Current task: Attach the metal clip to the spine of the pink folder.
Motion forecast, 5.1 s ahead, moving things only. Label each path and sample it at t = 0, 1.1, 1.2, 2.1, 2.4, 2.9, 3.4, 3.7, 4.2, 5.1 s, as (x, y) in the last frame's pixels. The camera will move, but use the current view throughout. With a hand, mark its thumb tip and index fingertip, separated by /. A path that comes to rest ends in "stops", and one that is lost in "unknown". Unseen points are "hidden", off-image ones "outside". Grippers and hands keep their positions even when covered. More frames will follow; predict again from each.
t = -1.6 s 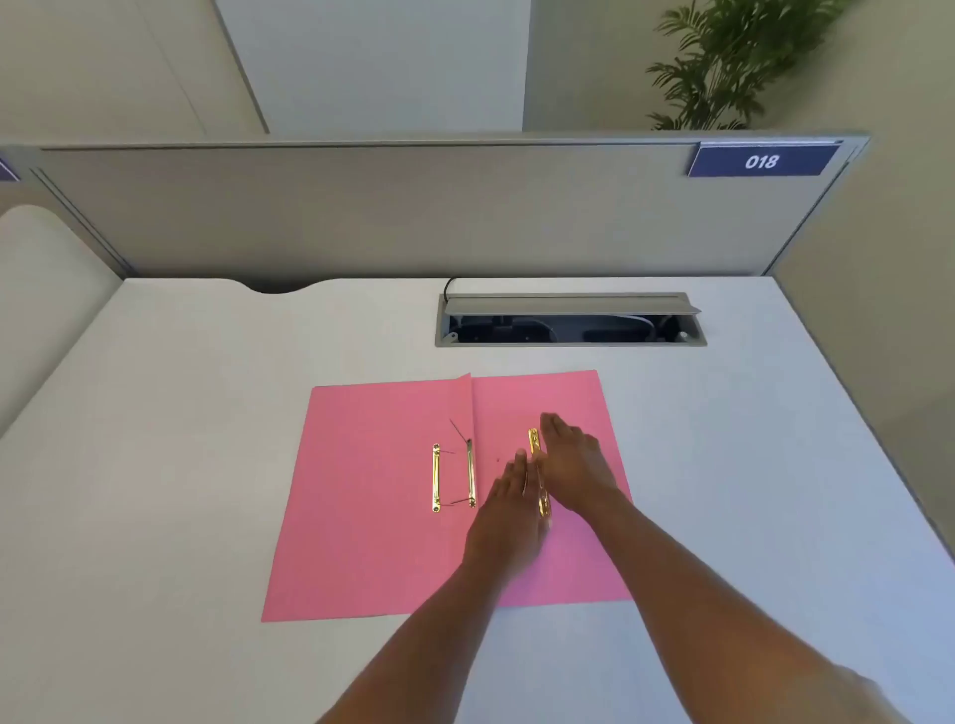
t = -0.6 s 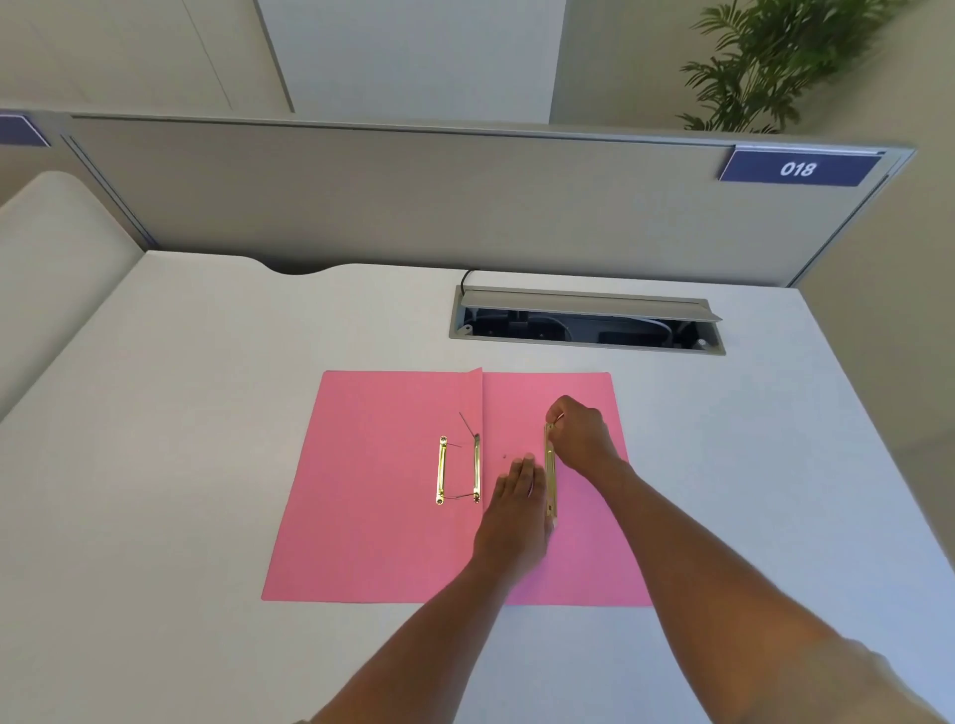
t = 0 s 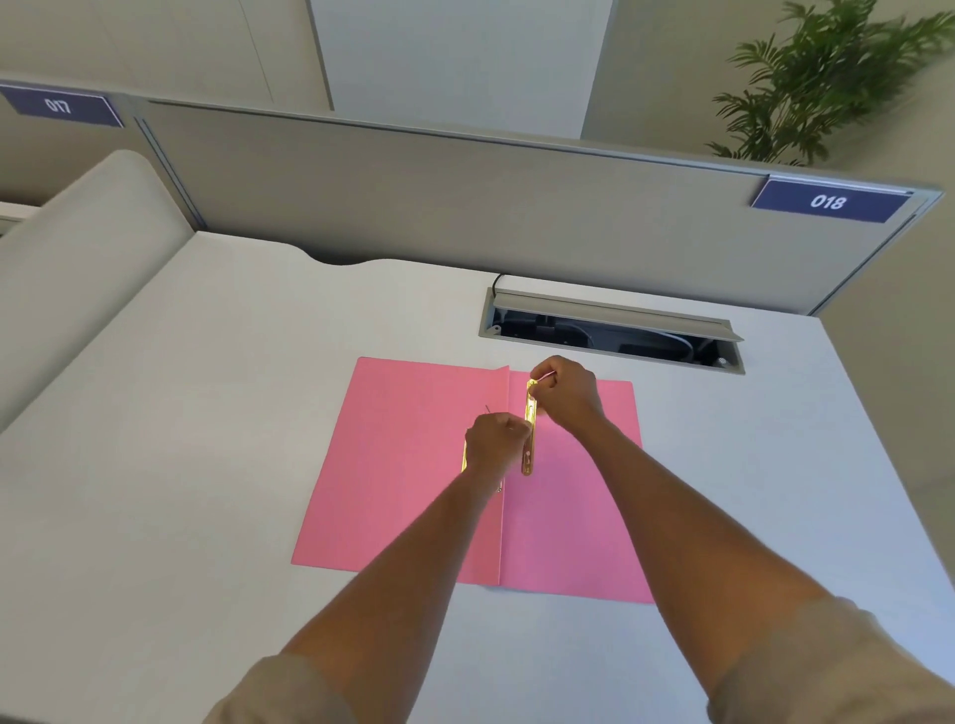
gold metal clip bar: (530, 427) (473, 432) (475, 434) (478, 437) (479, 436) (476, 433) (488, 444) (490, 452) (497, 456) (498, 460)
left hand: (518, 432)/(531, 439) (470, 432)/(476, 434) (471, 434)/(477, 437) (474, 435)/(478, 436) (474, 435)/(478, 437) (474, 434)/(477, 434) (487, 443)/(487, 444) (488, 455)/(488, 453) (493, 457)/(492, 459) (495, 459)/(501, 450)
right hand: (544, 389)/(536, 383) (493, 419)/(484, 419) (493, 419)/(485, 419) (488, 485)/(480, 483) (494, 466)/(486, 464) (487, 470)/(472, 469) (509, 463)/(492, 464) (504, 466)/(500, 472) (505, 469)/(508, 478) (504, 430)/(501, 424)

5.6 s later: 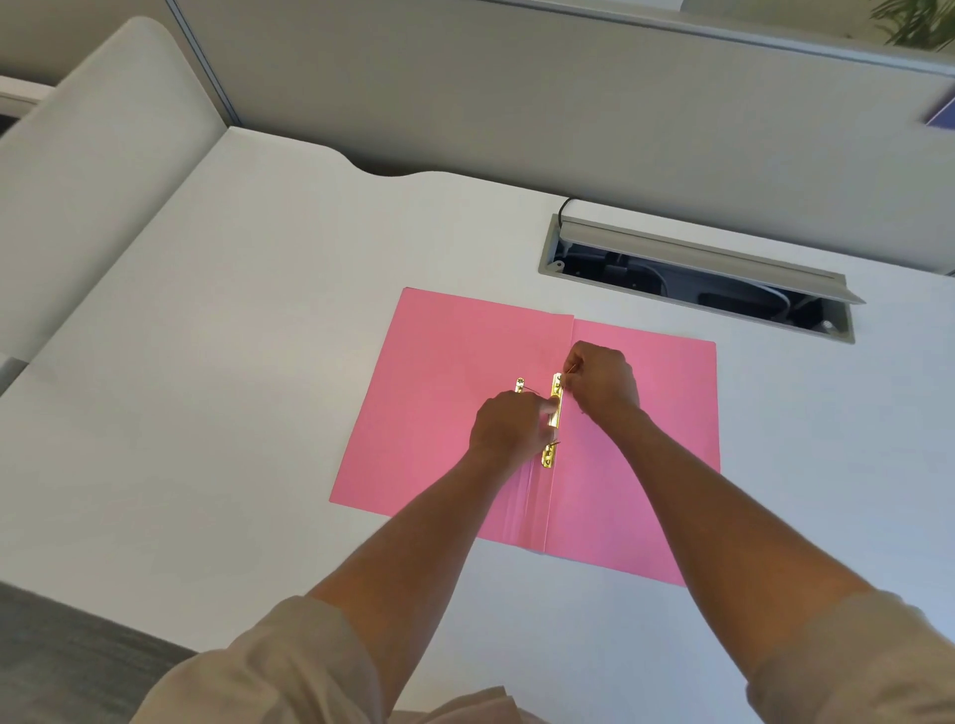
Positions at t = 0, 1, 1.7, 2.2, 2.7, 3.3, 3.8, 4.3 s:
left hand: (547, 426)/(552, 413) (550, 425)/(553, 405) (548, 430)/(552, 412) (542, 429)/(546, 419) (539, 439)/(550, 417) (547, 447)/(551, 418) stops
right hand: (576, 383)/(568, 379) (570, 375)/(565, 372) (589, 394)/(585, 391) (556, 451)/(561, 453) (570, 472)/(551, 472) (569, 471)/(551, 469) (564, 479)/(549, 484) (555, 484)/(553, 496)

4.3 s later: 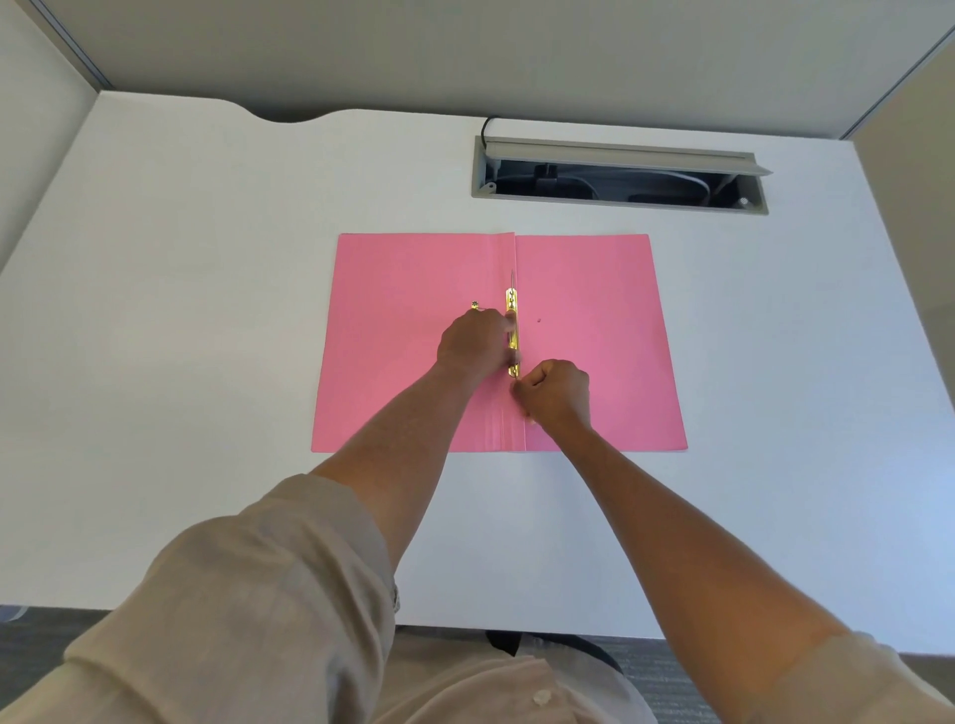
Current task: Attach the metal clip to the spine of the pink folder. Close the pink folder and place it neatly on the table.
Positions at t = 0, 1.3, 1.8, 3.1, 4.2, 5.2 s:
pink folder: (500, 340) (500, 340) (500, 340) (505, 340) (577, 324) (608, 332)
left hand: (516, 359)/(510, 329) (520, 354)/(516, 318) (460, 325)/(468, 300) (325, 288)/(330, 291) (521, 222)/(536, 188) (703, 323)/(683, 315)
right hand: (525, 387)/(525, 399) (552, 338)/(578, 299) (553, 338)/(578, 299) (554, 339)/(578, 300) (563, 339)/(588, 299) (689, 348)/(705, 314)

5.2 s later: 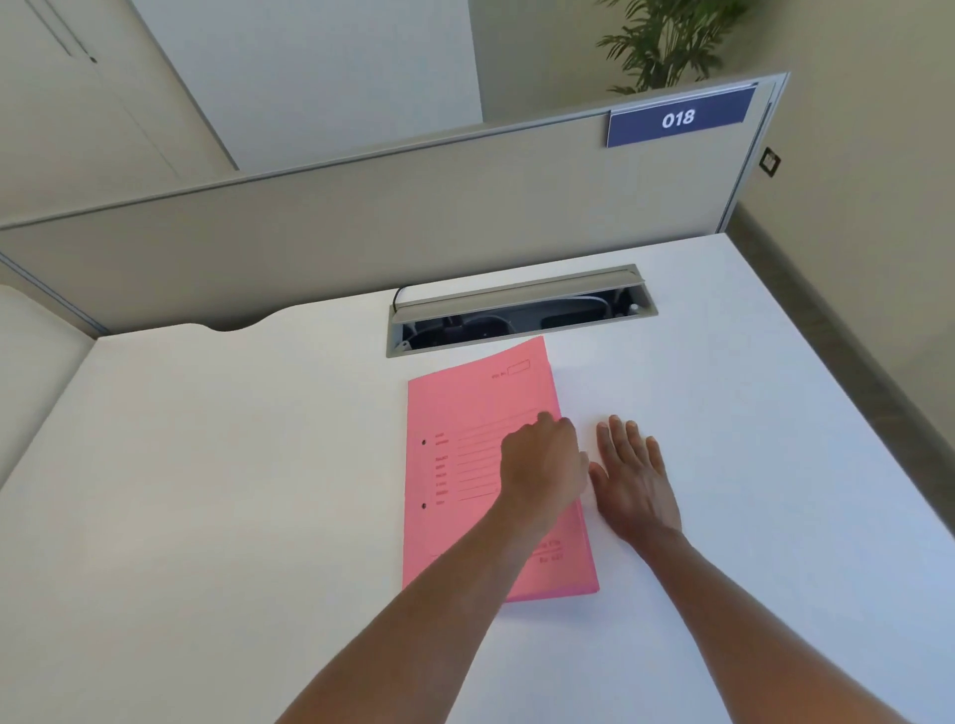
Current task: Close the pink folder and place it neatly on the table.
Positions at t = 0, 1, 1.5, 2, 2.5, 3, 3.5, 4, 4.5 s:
pink folder: (492, 472) (486, 483) (483, 487) (477, 489) (470, 492) (455, 497) (379, 489) (305, 444) (303, 388)
left hand: (579, 446)/(562, 440) (562, 471)/(556, 439) (470, 494)/(458, 461) (430, 501)/(413, 464) (396, 496)/(402, 501) (383, 501)/(386, 483) (314, 497)/(313, 474) (240, 455)/(249, 441) (250, 401)/(247, 390)
right hand: (600, 464)/(610, 426) (602, 464)/(611, 425) (562, 460)/(587, 430) (518, 487)/(548, 442) (520, 487)/(547, 441) (505, 485)/(536, 443) (455, 465)/(464, 425) (379, 417)/(384, 383) (372, 371)/(372, 354)

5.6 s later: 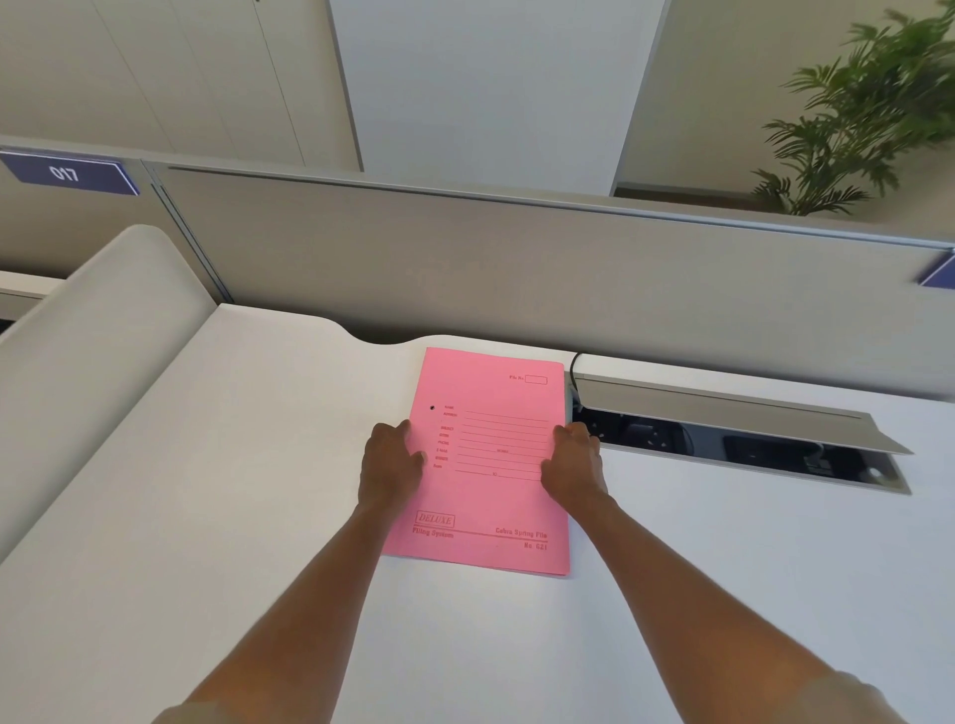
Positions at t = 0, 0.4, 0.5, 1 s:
left hand: (417, 452)/(403, 424) (469, 451)/(464, 412) (478, 455)/(470, 414) (481, 471)/(468, 430)
right hand: (552, 456)/(552, 446) (516, 458)/(534, 418) (507, 461)/(528, 419) (508, 470)/(528, 431)

